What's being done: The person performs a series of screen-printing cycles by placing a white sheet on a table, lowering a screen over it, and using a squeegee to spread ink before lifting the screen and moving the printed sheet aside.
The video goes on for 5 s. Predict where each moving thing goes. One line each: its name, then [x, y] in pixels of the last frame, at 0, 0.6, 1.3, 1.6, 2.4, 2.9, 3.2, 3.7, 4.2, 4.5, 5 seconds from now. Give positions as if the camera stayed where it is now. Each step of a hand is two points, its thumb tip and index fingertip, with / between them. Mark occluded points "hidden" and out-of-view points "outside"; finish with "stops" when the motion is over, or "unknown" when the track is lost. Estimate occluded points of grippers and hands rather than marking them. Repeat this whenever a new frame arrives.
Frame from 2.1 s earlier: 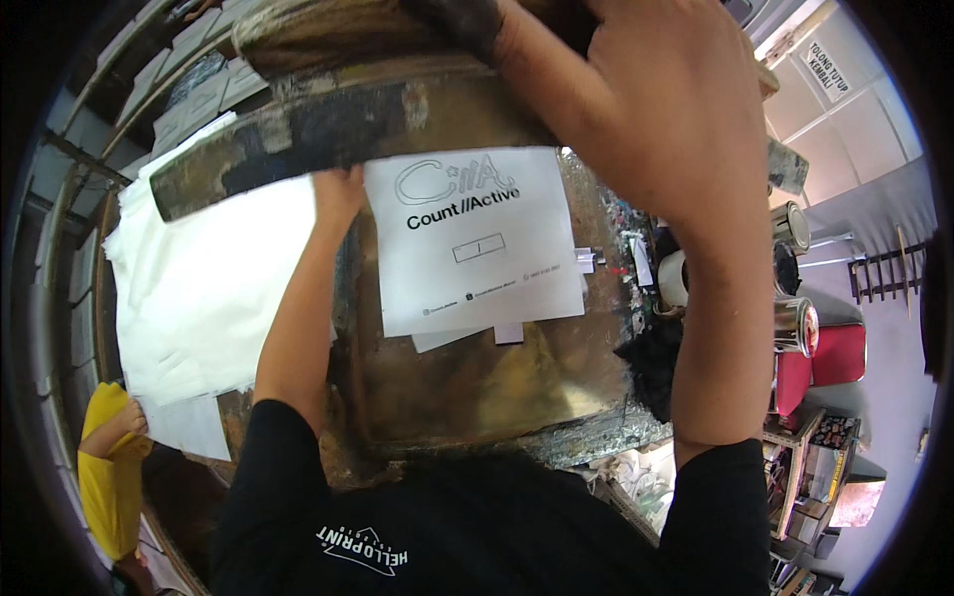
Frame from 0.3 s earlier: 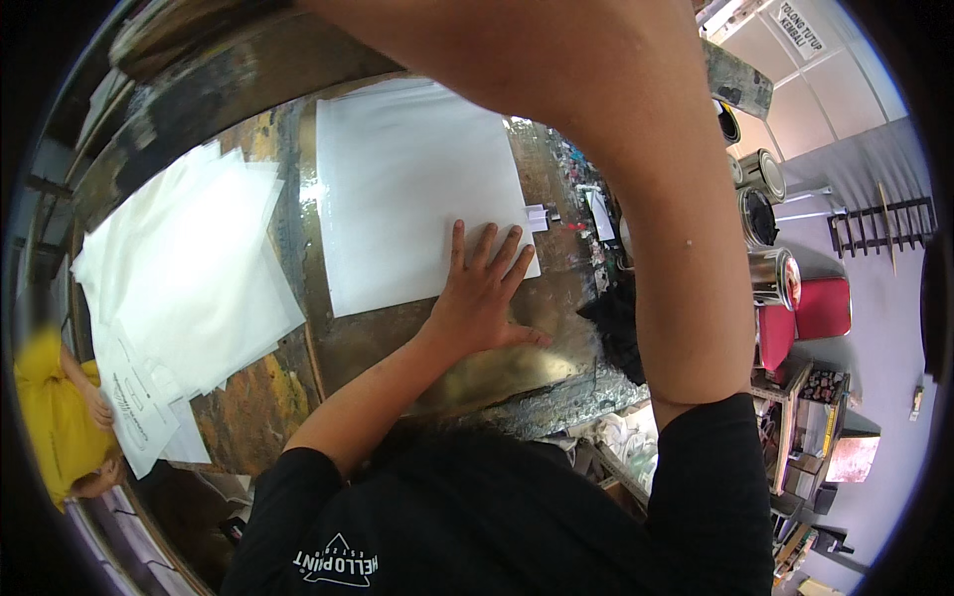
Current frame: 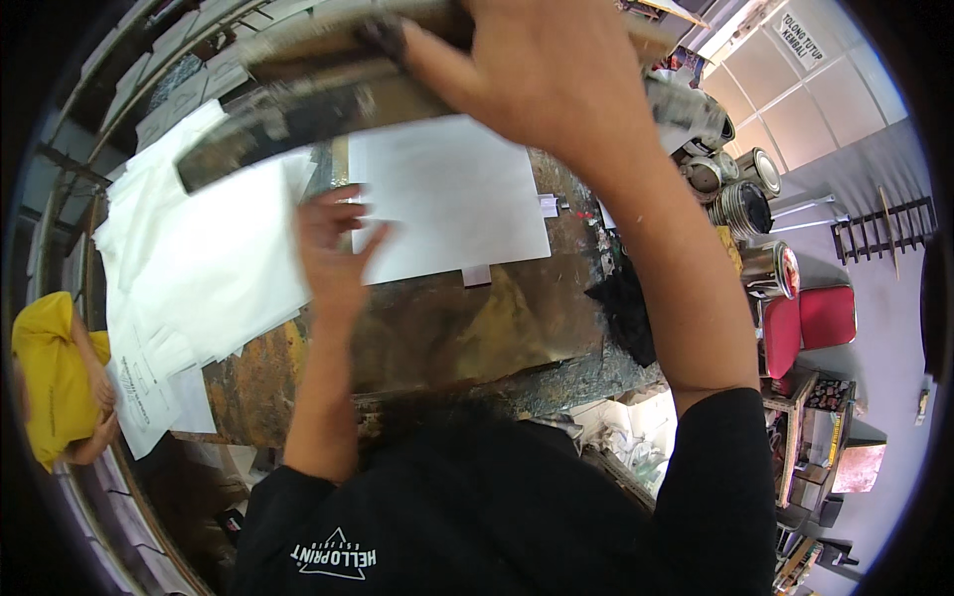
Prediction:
ink-stained wooden screen-printing frame: [440, 89] [445, 180] [447, 181] [440, 172] [400, 17] [367, 80] [380, 85] [437, 33] [441, 24] [427, 114] [445, 173]
wooden squeegee: [447, 37] [466, 245] [438, 89] [463, 216] outside outside outside outside outside [451, 58] [439, 83]
white sheet: [447, 197] hidden hidden hidden [447, 190] [259, 280] [205, 302] stops
white sheet: hidden hidden hidden hidden hidden hidden hidden [442, 182] [445, 178] [438, 209] [438, 209]
left hand: [402, 222]/[328, 166] [387, 335]/[325, 283] [387, 345]/[314, 285] [383, 322]/[308, 267] [363, 108]/[356, 102] [168, 334]/[173, 339] [265, 327]/[223, 298] [531, 314]/[513, 227] [553, 321]/[544, 237] [375, 239]/[295, 171] [388, 340]/[322, 281]
right hand: [396, 49]/[458, 15] [481, 256]/[467, 233] [447, 103]/[434, 73] [480, 226]/[467, 193] outside outside [436, 14]/outside outside outside [426, 84]/[468, 45] [444, 95]/[434, 73]

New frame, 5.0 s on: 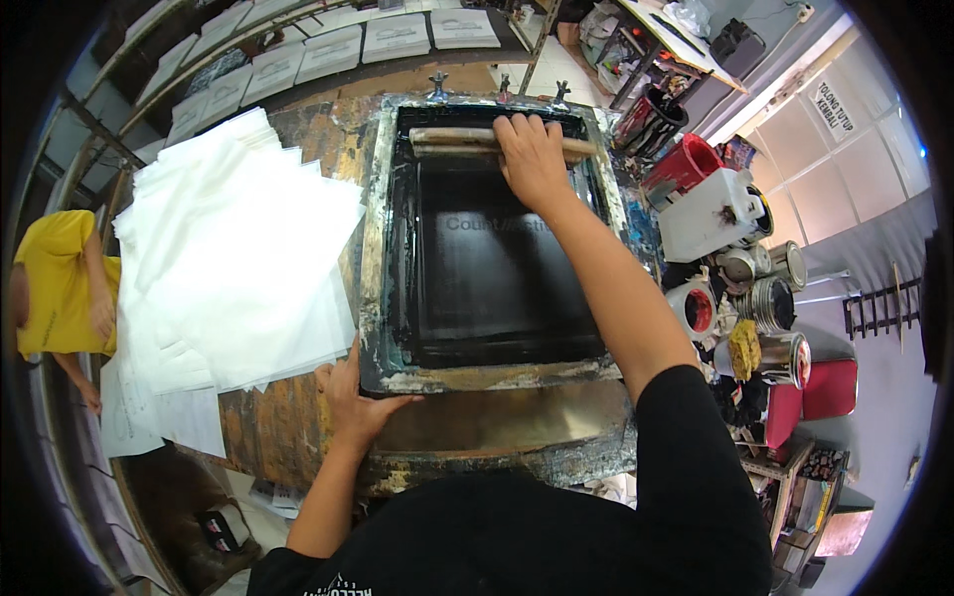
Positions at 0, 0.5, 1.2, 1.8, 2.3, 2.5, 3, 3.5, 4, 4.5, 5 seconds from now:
ink-stained wooden screen-printing frame: [499, 241] [491, 245] [502, 245] [506, 240] [534, 162] [530, 190] [478, 181] [541, 197] [572, 167] [532, 220] [498, 245]
wooden squeegee: [502, 143] [496, 168] [513, 329] [552, 168] [469, 97] [563, 127] [561, 112] [571, 124] [517, 101] [565, 147] [515, 325]
white sheet: [506, 300] [506, 300] [506, 300] [506, 300] [499, 259] [447, 281] [212, 330] [213, 359] [213, 359] [213, 359] hidden
white sheet: hidden hidden hidden hidden hidden hidden hidden [401, 268] [496, 251] [504, 287] [504, 287]
left hand: [420, 401]/[360, 332] [419, 407]/[362, 339] [418, 381]/[358, 326] [352, 208]/[349, 185] [397, 163]/[388, 154] [298, 222]/[296, 224] [165, 368]/[157, 377] [522, 387]/[503, 298] [575, 397]/[570, 312] [475, 324]/[389, 238] [418, 389]/[364, 327]
right hand: [506, 156]/[500, 131] [500, 179]/[495, 162] [505, 348]/[514, 327] [508, 182]/[577, 147] [509, 72]/[600, 109] [520, 91]/[604, 115] [542, 131]/[587, 81] [509, 99]/[583, 73] [549, 44]/[649, 120] [503, 158]/[578, 137] [527, 337]/[520, 307]

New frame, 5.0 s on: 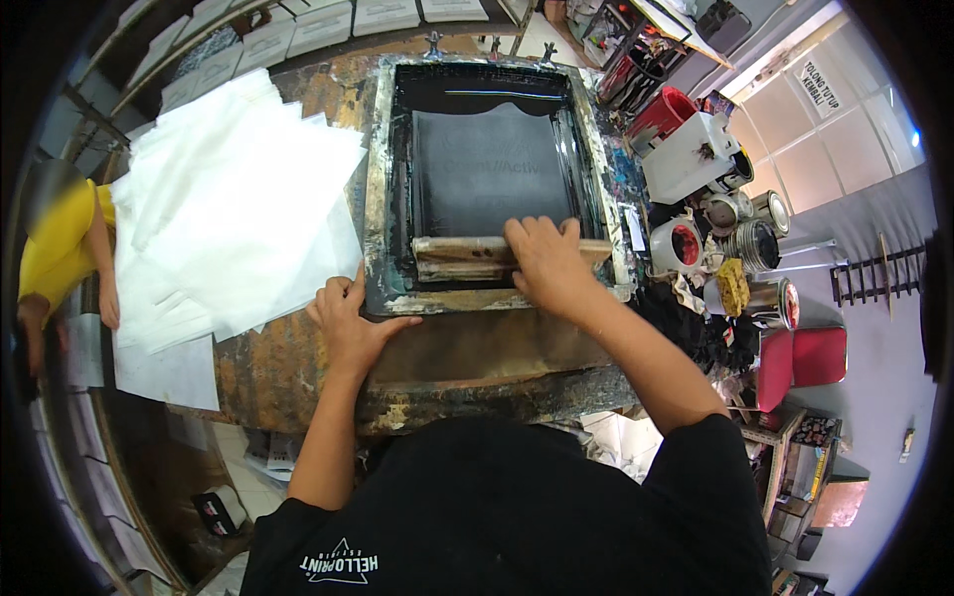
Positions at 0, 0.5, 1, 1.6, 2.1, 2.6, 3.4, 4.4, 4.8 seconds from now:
ink-stained wooden screen-printing frame: [492, 182] [485, 185] [490, 180] [520, 124] [547, 42] [485, 86] [546, 74] [510, 152] [494, 176]
wooden squeegee: [510, 253] [496, 133] [501, 132] [563, 70] outside [567, 29] [570, 25] [549, 117] [504, 118]
white sheet: [501, 206] [501, 206] [501, 206] [501, 206] [492, 198] [280, 239] [271, 230] [271, 230] hidden
white sheet: hidden hidden hidden hidden hidden hidden [477, 189] [514, 240] hidden
left hand: [416, 324]/[362, 264] [416, 343]/[359, 276] [414, 335]/[355, 268] [350, 155]/[306, 128] [411, 111]/[401, 102] [184, 297]/[185, 303] [550, 321]/[527, 237] [405, 241]/[343, 176] [418, 335]/[354, 265]
right hand: [522, 267]/[514, 235] [505, 140]/[495, 120] [508, 152]/[499, 114] [545, 83]/[588, 66] outside/[606, 1] [559, 33]/[593, 7] [543, 4]/[597, 40] [534, 142]/[555, 98] [508, 134]/[503, 108]

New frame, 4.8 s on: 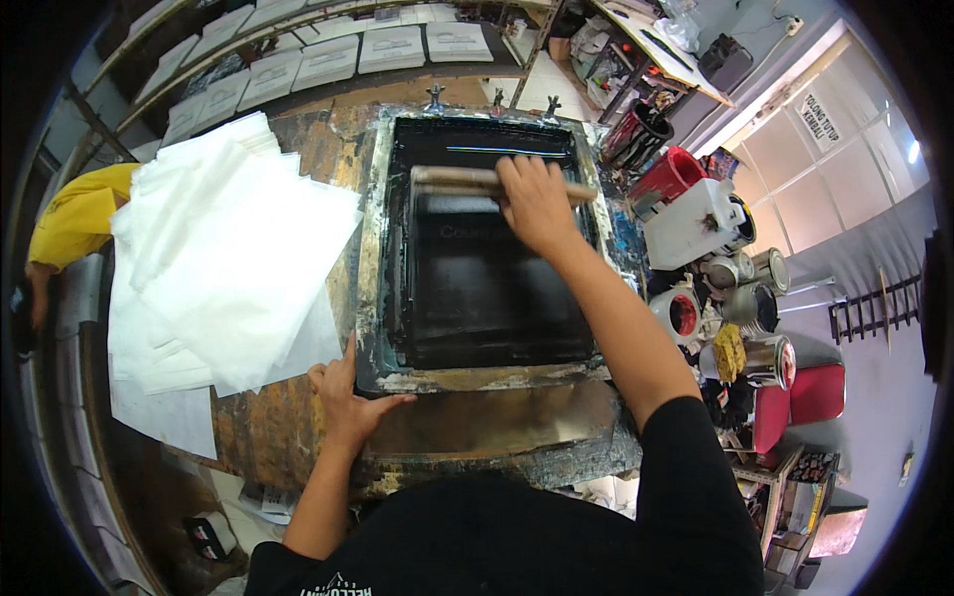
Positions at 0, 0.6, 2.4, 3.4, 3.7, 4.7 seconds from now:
ink-stained wooden screen-printing frame: [492, 246] [486, 246] [518, 169] [485, 177] [533, 188] [515, 261]
wooden squeegee: [504, 183] [495, 171] [558, 110] [564, 124] [561, 129] [537, 247]
white sheet: hidden hidden [496, 274] [200, 395] stops
white sheet: hidden hidden hidden [313, 284] [485, 272] [505, 355]
left hand: [413, 404]/[350, 333] [412, 408]/[358, 338] [396, 183]/[393, 175] [426, 397]/[391, 316] [550, 391]/[545, 307] [388, 328]/[348, 257]
right hand: [508, 199]/[503, 173] [498, 184]/[493, 164] [545, 95]/[622, 124] [556, 134]/[579, 72] [536, 96]/[610, 144] [521, 262]/[546, 215]

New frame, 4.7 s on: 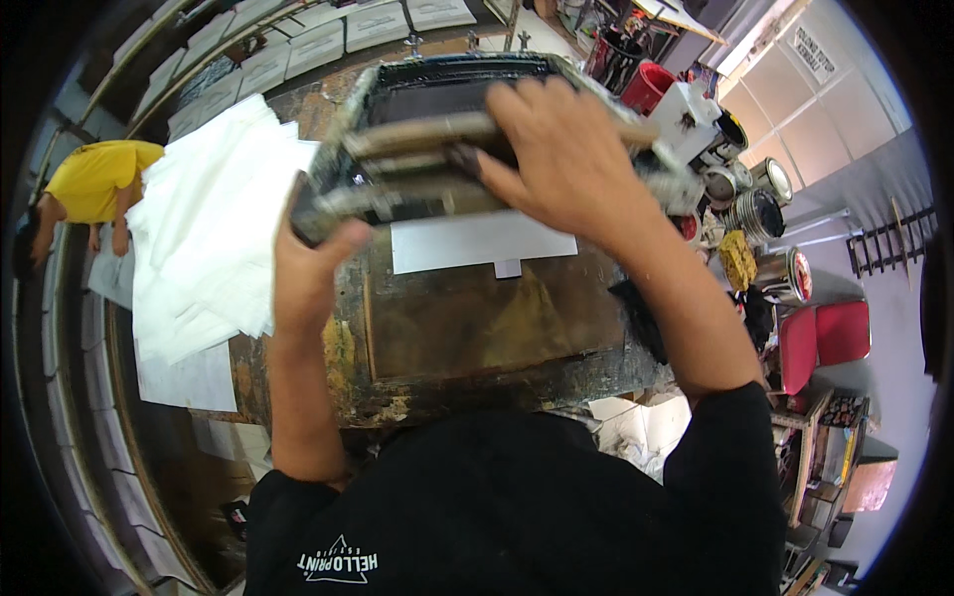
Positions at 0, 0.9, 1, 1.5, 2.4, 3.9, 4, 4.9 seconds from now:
ink-stained wooden screen-printing frame: [484, 156] [475, 180] [475, 181] [480, 176] [454, 35] [439, 73] [442, 68] [428, 87]
wooden squeegee: [499, 137] [484, 135] [476, 104] [500, 202] hidden [516, 21] [505, 14] [507, 39]
white sheet: [484, 241] hidden hidden hidden [481, 179] [99, 268] stops
stack of white sheets: [209, 238] [209, 238] [209, 238] [209, 238] [209, 238] [218, 226] [220, 229] [242, 247]
left hand: [376, 233]/[340, 183] [420, 339]/[360, 282] [421, 339]/[358, 282] [417, 314]/[352, 262] [412, 118]/[406, 115] [357, 209]/[333, 188] [320, 217]/[290, 209] [270, 274]/[226, 242]
right hand: [487, 153]/[502, 108] [496, 147]/[483, 122] [487, 115]/[475, 91] [511, 212]/[498, 180] outside [523, 23]/outside [521, 18]/outside [504, 45]/[533, 17]

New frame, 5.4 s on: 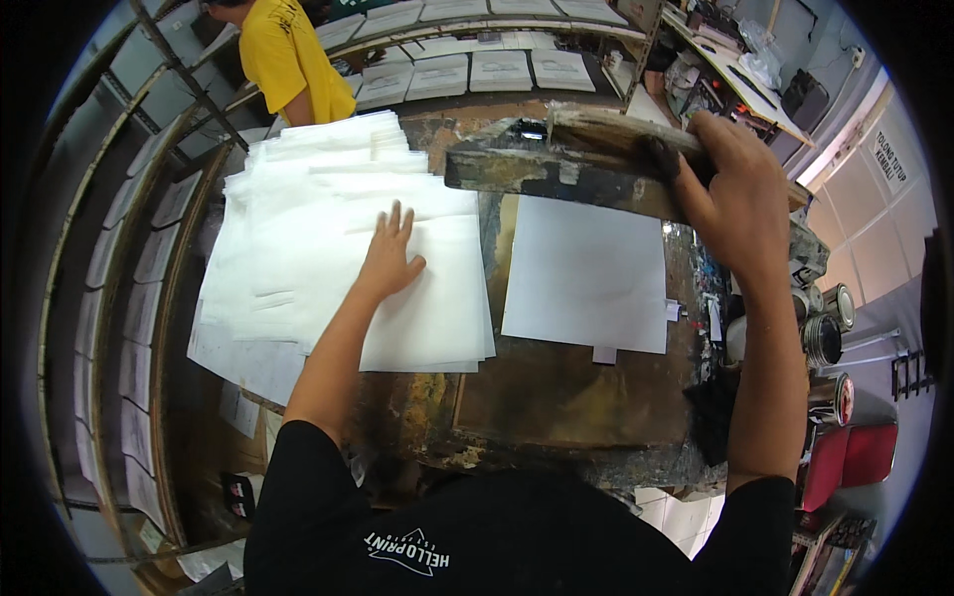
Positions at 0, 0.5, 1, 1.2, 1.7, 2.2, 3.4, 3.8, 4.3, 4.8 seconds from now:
ink-stained wooden screen-printing frame: [596, 176] [599, 166] [620, 176] [624, 171] [662, 180] [647, 170] [597, 258] [589, 263] [594, 258] [604, 257]
wooden squeegee: [678, 149] [677, 134] [670, 142] [676, 133] [673, 148] [623, 130] [604, 172] [599, 188] [602, 305] [613, 338]
white sheet: hidden [407, 268] [400, 269] [445, 265] [595, 267] [593, 265] hidden hidden hidden hidden
left hand: [414, 252]/[411, 217] [417, 228]/[416, 227] [472, 374]/[454, 315] [536, 387]/[521, 313] [642, 396]/[635, 323] [644, 399]/[641, 330] [506, 393]/[460, 327] [499, 394]/[459, 334] [501, 382]/[465, 328] [506, 356]/[465, 307]
right hand: [672, 155]/[698, 130] [674, 141]/[697, 113] [659, 139]/[687, 109] [661, 128]/[699, 154] [660, 127]/[700, 156] [647, 116]/[693, 150] [609, 186]/[603, 163] [603, 199]/[598, 176] [610, 308]/[604, 296] [593, 358]/[613, 336]

